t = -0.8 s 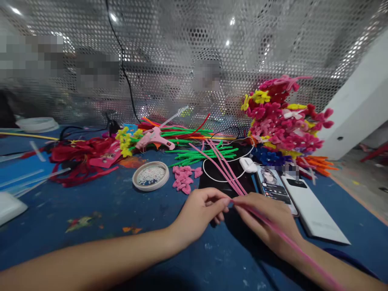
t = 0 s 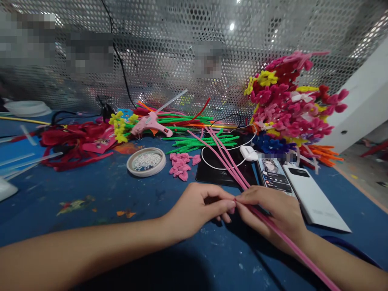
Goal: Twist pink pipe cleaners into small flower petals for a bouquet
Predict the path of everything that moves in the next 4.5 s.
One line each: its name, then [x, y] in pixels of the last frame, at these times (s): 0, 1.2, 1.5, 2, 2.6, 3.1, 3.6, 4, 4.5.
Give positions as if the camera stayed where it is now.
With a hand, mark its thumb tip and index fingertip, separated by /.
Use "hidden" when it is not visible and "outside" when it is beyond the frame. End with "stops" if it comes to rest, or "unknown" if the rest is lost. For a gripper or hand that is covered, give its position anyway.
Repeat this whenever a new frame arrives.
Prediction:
pink pipe cleaner with twisted end: [284, 238] [294, 228] [297, 230] [289, 248] [272, 253] [292, 191] [255, 191] [296, 198] [296, 199]
left hand: [235, 205]/[237, 213] [229, 193]/[234, 188] [232, 199]/[240, 196] [240, 240]/[244, 237] [243, 258]/[243, 249] [228, 186]/[222, 194] [228, 186]/[223, 193] [233, 197]/[227, 204] [232, 198]/[231, 201]
right hand: [240, 205]/[234, 207] [243, 195]/[240, 197] [242, 197]/[238, 199] [244, 231]/[242, 234] [241, 240]/[245, 247] [229, 235]/[242, 242] [244, 192]/[241, 192] [245, 203]/[237, 196] [239, 200]/[232, 198]

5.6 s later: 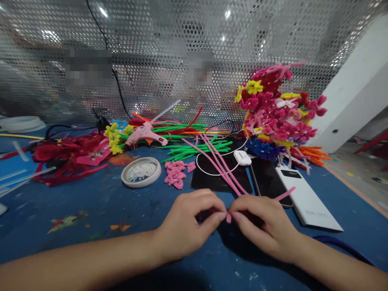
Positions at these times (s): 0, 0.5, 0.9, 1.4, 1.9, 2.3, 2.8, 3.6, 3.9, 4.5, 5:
pink pipe cleaner with twisted end: [280, 197] [266, 204] [267, 212] [281, 203] [227, 212] [303, 227] [282, 189] [215, 203] [214, 239] [229, 254] [191, 262]
right hand: [233, 219]/[228, 223] [244, 278]/outside outside [231, 254]/[226, 233] [229, 227]/[224, 217] [228, 209]/[221, 207] [234, 227]/[223, 223] [224, 228]/[214, 201] [243, 236]/[251, 260] [221, 212]/[227, 214] [230, 205]/[235, 213]

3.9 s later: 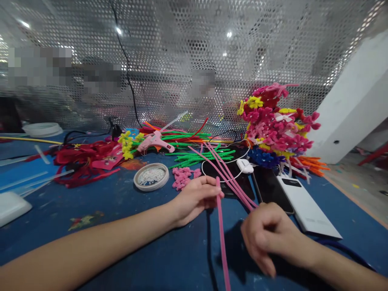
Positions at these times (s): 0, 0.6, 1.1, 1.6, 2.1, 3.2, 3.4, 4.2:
pink pipe cleaner with twisted end: [222, 238] [236, 252] [202, 256] [196, 249] [193, 246] [196, 267] [202, 270] [233, 236]
left hand: [224, 193]/[217, 187] [237, 225]/[230, 219] [234, 211]/[226, 209] [233, 203]/[228, 206] [231, 201]/[227, 204] [234, 212]/[232, 216] [233, 217]/[232, 221] [216, 187]/[216, 191]
right hand: [249, 232]/[255, 256] [228, 214]/[233, 216] [236, 207]/[241, 215] [234, 204]/[235, 201] [236, 206]/[233, 205] [237, 210]/[247, 215] [238, 213]/[250, 221] [240, 276]/[228, 255]

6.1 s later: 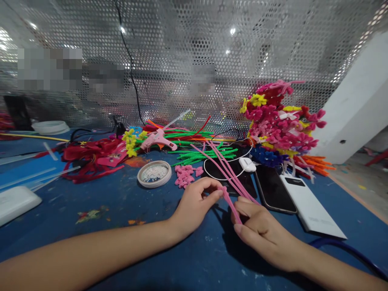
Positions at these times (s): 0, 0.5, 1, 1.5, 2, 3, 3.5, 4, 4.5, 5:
pink pipe cleaner with twisted end: [233, 210] [234, 207] [235, 207] [235, 210] [235, 209] [242, 221] [255, 214] [255, 216] [239, 160] [234, 187]
left hand: [223, 190]/[225, 193] [223, 190]/[224, 192] [226, 193]/[227, 195] [224, 190]/[224, 193] [228, 199]/[230, 202] [239, 234]/[239, 238] [243, 256]/[243, 263] [243, 261]/[243, 267] [229, 197]/[226, 198] [234, 208]/[234, 209]
right hand: [235, 225]/[261, 243] [236, 220]/[259, 242] [236, 222]/[259, 243] [237, 226]/[262, 246] [236, 223]/[260, 243] [248, 182]/[244, 183] [267, 168]/[260, 171] [264, 168]/[260, 172] [259, 176]/[268, 161] [231, 214]/[234, 227]

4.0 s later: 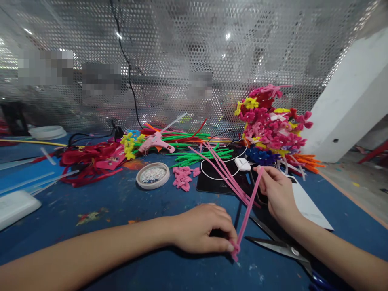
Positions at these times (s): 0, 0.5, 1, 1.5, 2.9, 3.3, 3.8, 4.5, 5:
pink pipe cleaner with twisted end: [248, 212] [233, 160] [228, 185] [228, 186] [227, 191] [228, 204] [229, 208] [226, 200] [240, 234]
left hand: [237, 254]/[237, 259] [224, 194]/[221, 196] [228, 204]/[229, 206] [231, 215]/[234, 210] [234, 211]/[227, 215] [233, 210]/[226, 211] [234, 215]/[233, 209] [226, 200]/[225, 202] [220, 234]/[231, 228]
right hand: [257, 167]/[253, 171] [252, 174]/[260, 160] [226, 211]/[229, 223] [237, 206]/[246, 222] [236, 201]/[225, 198] [236, 204]/[228, 203] [231, 207]/[234, 212] [230, 207]/[226, 210] [240, 230]/[253, 243]

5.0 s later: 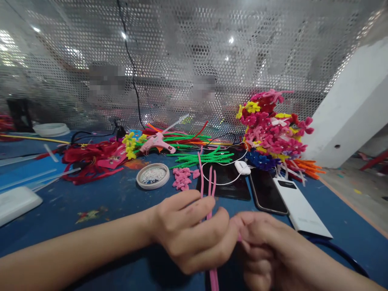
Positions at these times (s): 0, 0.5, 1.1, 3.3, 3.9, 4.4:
pink pipe cleaner with twisted end: [239, 238] [235, 239] [231, 212] [224, 164] [227, 163] [230, 161]
blue-handled scissors: [312, 239] [312, 239] [312, 239] hidden [336, 258] [265, 233]
left hand: [219, 238]/[230, 232] [227, 236]/[220, 233] [230, 213]/[223, 222] [220, 195]/[223, 200] [219, 198]/[222, 203] [218, 200]/[220, 206]
right hand: [238, 234]/[251, 248] [235, 235]/[250, 247] [239, 218]/[242, 230] unknown

